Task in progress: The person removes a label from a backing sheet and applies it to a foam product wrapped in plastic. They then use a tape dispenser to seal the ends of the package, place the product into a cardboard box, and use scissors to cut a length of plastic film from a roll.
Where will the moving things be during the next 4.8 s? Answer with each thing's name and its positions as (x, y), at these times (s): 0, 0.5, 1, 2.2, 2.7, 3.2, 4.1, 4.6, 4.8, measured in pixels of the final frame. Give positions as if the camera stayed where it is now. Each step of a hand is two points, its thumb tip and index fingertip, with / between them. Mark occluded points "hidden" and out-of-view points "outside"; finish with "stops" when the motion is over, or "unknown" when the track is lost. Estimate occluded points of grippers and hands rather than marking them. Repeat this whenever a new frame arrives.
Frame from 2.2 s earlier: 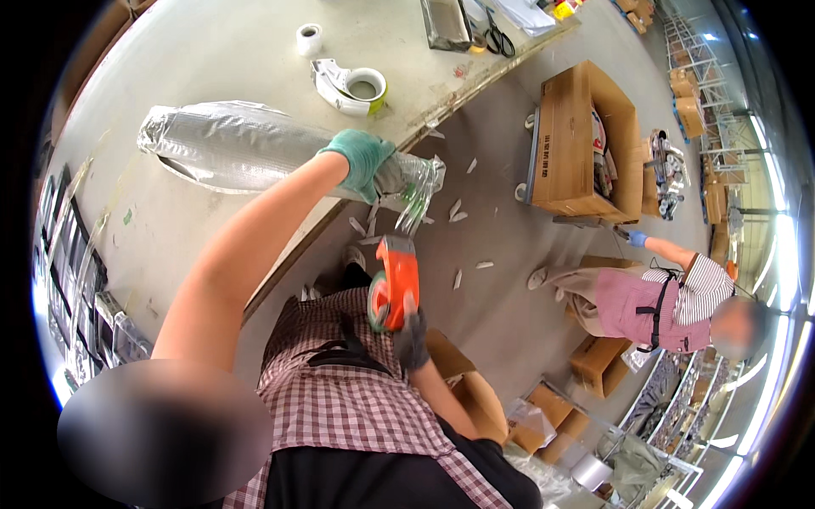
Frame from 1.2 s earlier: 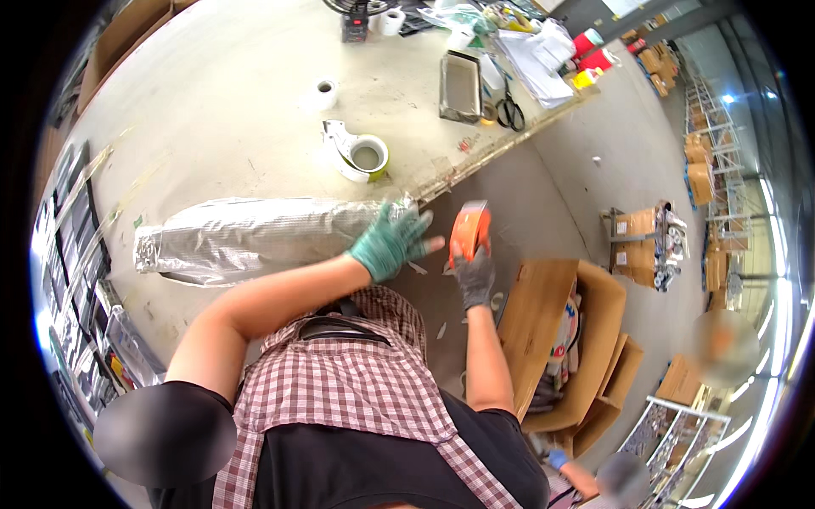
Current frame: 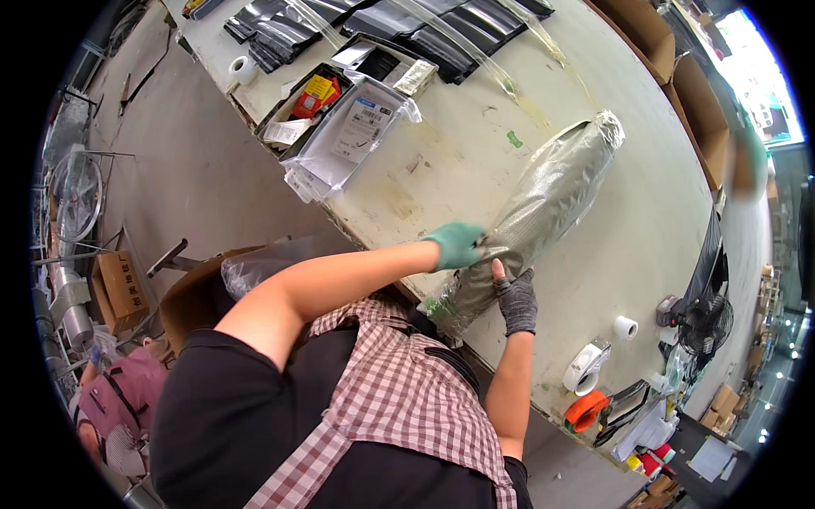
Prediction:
long package wrapped in silver-green plastic: (535, 216) (547, 202) (547, 202) (547, 202) (547, 202) (546, 202) (582, 253) (634, 64) (635, 8)
white and blue shipping label: (363, 129) (368, 125) (362, 124) (530, 210) (509, 234) (556, 201) (590, 270) hidden hidden
white label backing sheet: hidden hidden hidden (523, 215) (489, 201) (413, 193) (416, 188) (431, 189) (437, 189)
left hand: (484, 249)/(484, 238) (347, 158)/(362, 144) (342, 155)/(335, 149) (487, 235)/(484, 238) (471, 230)/(467, 226) (407, 193)/(402, 197) (575, 231)/(585, 250) (622, 122)/(621, 94) (451, 206)/(447, 167)
right hand: (494, 264)/(535, 261) (408, 356)/(404, 310) (392, 331)/(404, 280) (512, 230)/(537, 218) (536, 240)/(517, 228) (502, 209)/(536, 189) (531, 379)/(517, 357) (670, 112)/(676, 108) (521, 181)/(526, 161)

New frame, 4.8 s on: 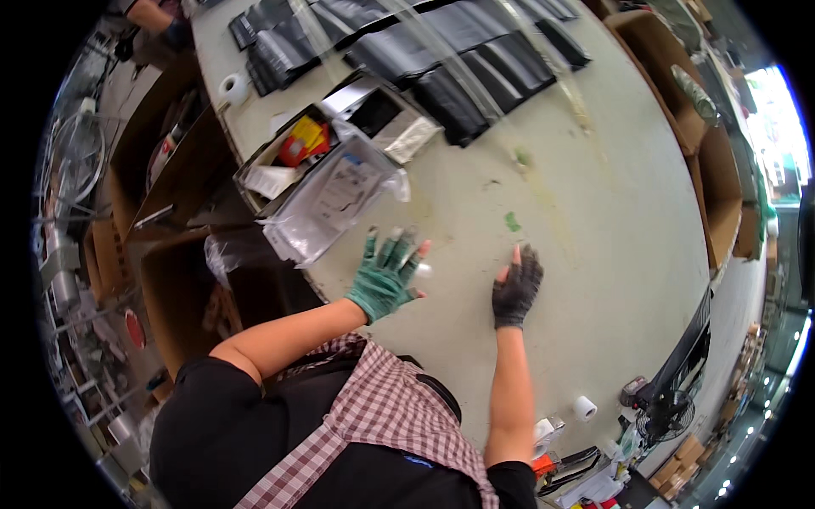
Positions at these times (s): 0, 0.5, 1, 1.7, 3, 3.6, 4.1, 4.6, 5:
white tape dispenser with yellowish tape: (545, 435) (545, 435) (545, 435) (545, 435) (545, 435) (541, 433) (448, 491) (394, 482) (395, 506)
white label backing sheet: (422, 270) (346, 344) hidden hidden hidden hidden hidden hidden hidden
long brown slatted product in clear wrap: hidden hidden (231, 316) (228, 313) (457, 386) (471, 395) (481, 411) stops
left hand: (432, 292)/(435, 252) (341, 349)/(345, 337) (317, 349)/(305, 329) (249, 336)/(239, 331) (473, 353)/(469, 322) (451, 413)/(469, 426) (498, 477)/(485, 469) outside (406, 504)/outside
right hand: (515, 264)/(526, 245) (511, 284)/(518, 266) (508, 282)/(515, 261) (441, 322)/(448, 289) (429, 443)/(443, 433) (519, 431)/(528, 438) (413, 480)/(434, 482) (369, 477)/(381, 478) (363, 481)/(378, 480)

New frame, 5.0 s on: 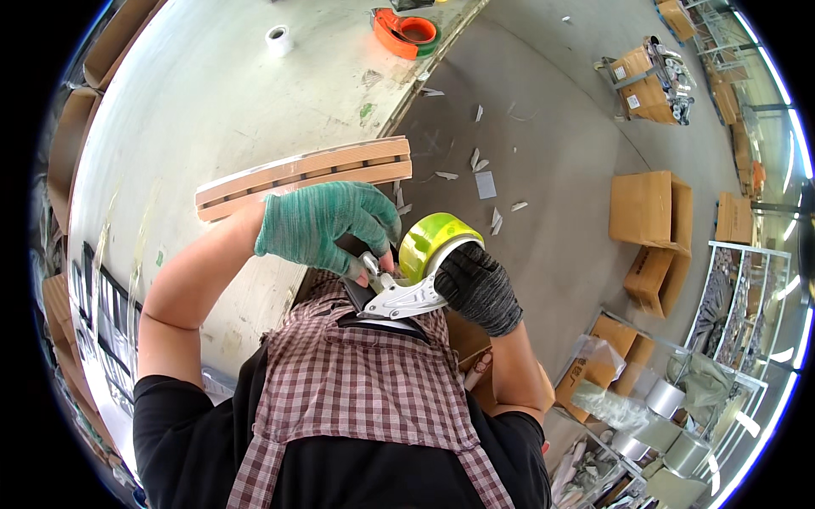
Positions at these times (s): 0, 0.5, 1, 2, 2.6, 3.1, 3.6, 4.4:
white tape dispenser with yellowish tape: (418, 270) (423, 253) (394, 237) (429, 240) (468, 249) (408, 269) (434, 228) (447, 163)
long brown slatted product in clear wrap: (303, 176) (303, 176) (303, 184) (318, 176) (281, 91) (323, 156) (323, 156) (308, 158)
left hand: (362, 284)/(391, 265) (387, 147)/(389, 144) (361, 208)/(367, 153) (377, 199)/(378, 155) (301, 43)/(279, 27) (347, 185)/(368, 210) (420, 131)/(420, 128) (361, 186)/(368, 144)
right hand: (445, 289)/(432, 273) (413, 299)/(407, 285) (417, 230)/(384, 231) (444, 255)/(426, 250) (476, 244)/(462, 253) (419, 311)/(414, 290) (431, 263)/(421, 258) (514, 170)/(438, 146)

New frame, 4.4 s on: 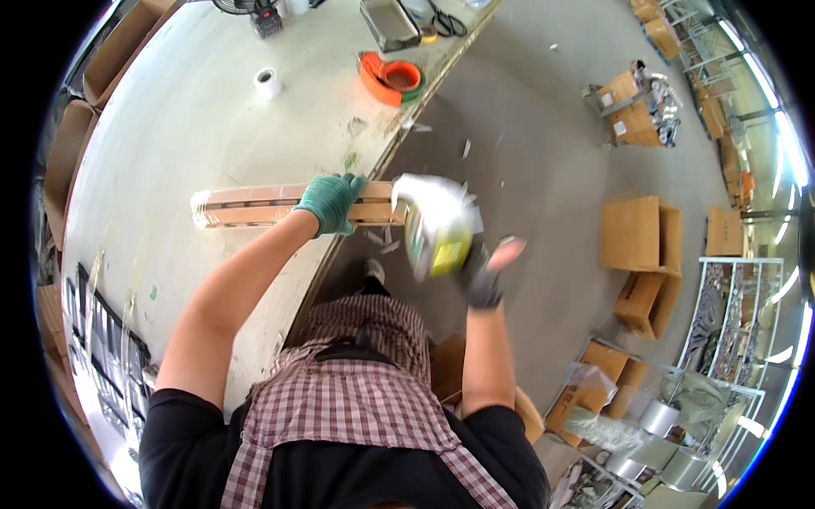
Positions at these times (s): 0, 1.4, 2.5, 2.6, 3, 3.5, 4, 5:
white tape dispenser with yellowish tape: (436, 223) (353, 103) (346, 89) (346, 89) (346, 89) (346, 89) hidden hidden
long brown slatted product in clear wrap: (301, 205) (281, 198) (208, 244) (208, 244) (208, 244) (208, 244) hidden hidden
black scissors: (446, 22) (446, 22) (446, 22) (446, 22) (466, 17) (391, 29) (551, 373) (606, 460)
left hand: (352, 234)/(360, 192) (404, 223)/(403, 215) (414, 335)/(411, 335) (430, 355)/(426, 354) (466, 333)/(461, 332) (536, 257)/(531, 258) (606, 291)/(603, 289) (636, 421)/(639, 417)
right hand: (502, 230)/(428, 201) (362, 131)/(366, 106) (281, 219)/(270, 215) (371, 78)/(365, 76) (440, 22)/(443, 15) (377, 41)/(370, 34) (555, 378)/(549, 382) (611, 456)/(607, 459)

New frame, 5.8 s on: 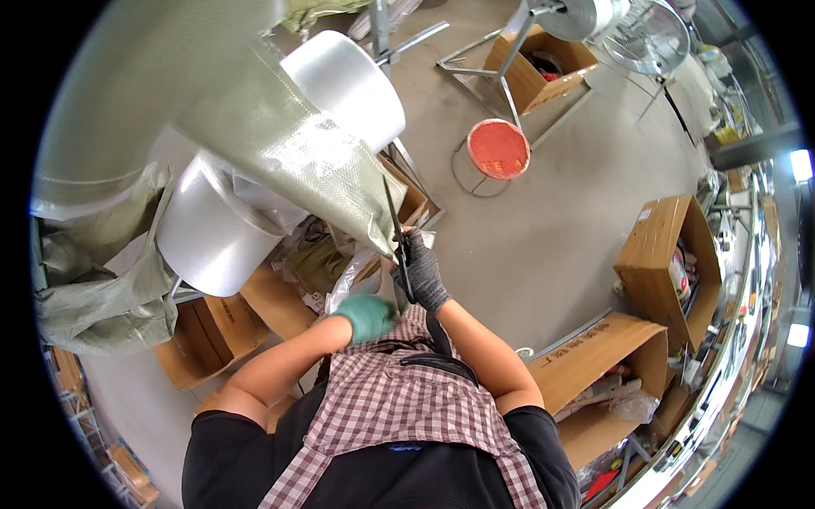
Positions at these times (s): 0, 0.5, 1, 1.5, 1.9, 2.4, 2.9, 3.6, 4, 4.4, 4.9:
black scissors: (400, 244) (453, 332) (544, 348) (436, 292) (409, 279) (422, 310) (424, 308) (508, 368) (546, 491) outside outside
grey-green woven plastic film sleeve: (312, 159) (388, 216) (442, 188) (445, 172) (444, 202) (459, 218) (475, 221) (432, 273) (500, 388) (540, 417) (608, 479)
left hand: (389, 322)/(381, 309) (373, 218)/(416, 185) (430, 219)/(412, 213) (419, 182)/(404, 170) (419, 223)/(388, 223) (393, 278)/(416, 230) (404, 291)/(448, 215) (462, 366)/(477, 341) (548, 455)/(532, 462) (602, 455)/(599, 457) (644, 505)/(640, 504)
right hand: (382, 258)/(396, 234) (441, 323)/(442, 310) (527, 333)/(530, 329) (426, 297)/(409, 279) (410, 278)/(389, 256) (426, 331)/(401, 301) (435, 339)/(406, 303) (499, 369)/(498, 350) (524, 491)/(543, 470) outside/(544, 508) outside

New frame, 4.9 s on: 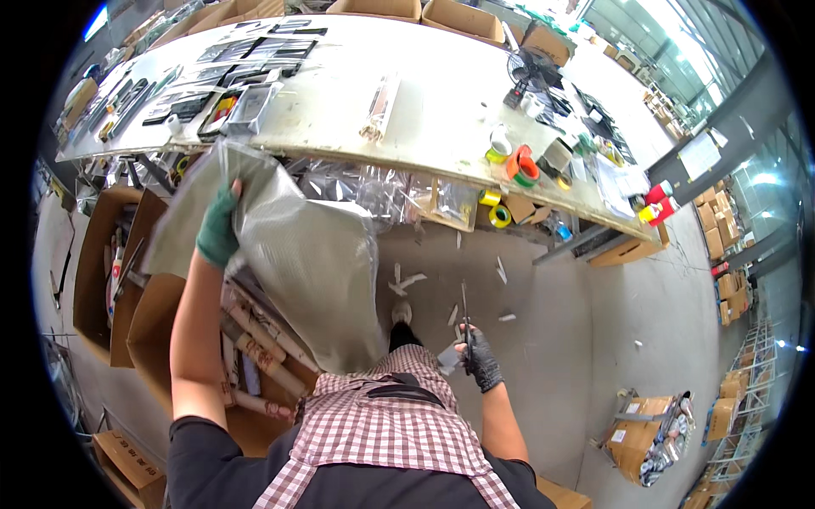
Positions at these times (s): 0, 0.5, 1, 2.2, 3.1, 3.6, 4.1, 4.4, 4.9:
long brown slatted product in clear wrap: (381, 107) (381, 107) (387, 156) (418, 186) (408, 226) (401, 226) (392, 225) (396, 201) (358, 195)
black scissors: (466, 328) (461, 163) (448, 130) stops
grey-green woven plastic film sleeve: (293, 242) (375, 68) (342, 48) (355, 83) (355, 77) (357, 78) (358, 72) (358, 67) (352, 68)
left hand: (231, 182)/(247, 176) (346, 24)/(350, 24) (311, 28)/(324, 28) (337, 129)/(346, 113) (334, 129)/(341, 122) (335, 129)/(330, 128) (344, 117)/(345, 113) (336, 112)/(334, 106) (343, 126)/(341, 123)
right hand: (453, 344)/(460, 323) (457, 169)/(462, 157) (372, 88)/(385, 57) (397, 147)/(423, 126) (416, 165)/(417, 166) (415, 172)/(415, 168) (409, 165)/(408, 165) (409, 129)/(386, 147) (371, 108)/(382, 107)

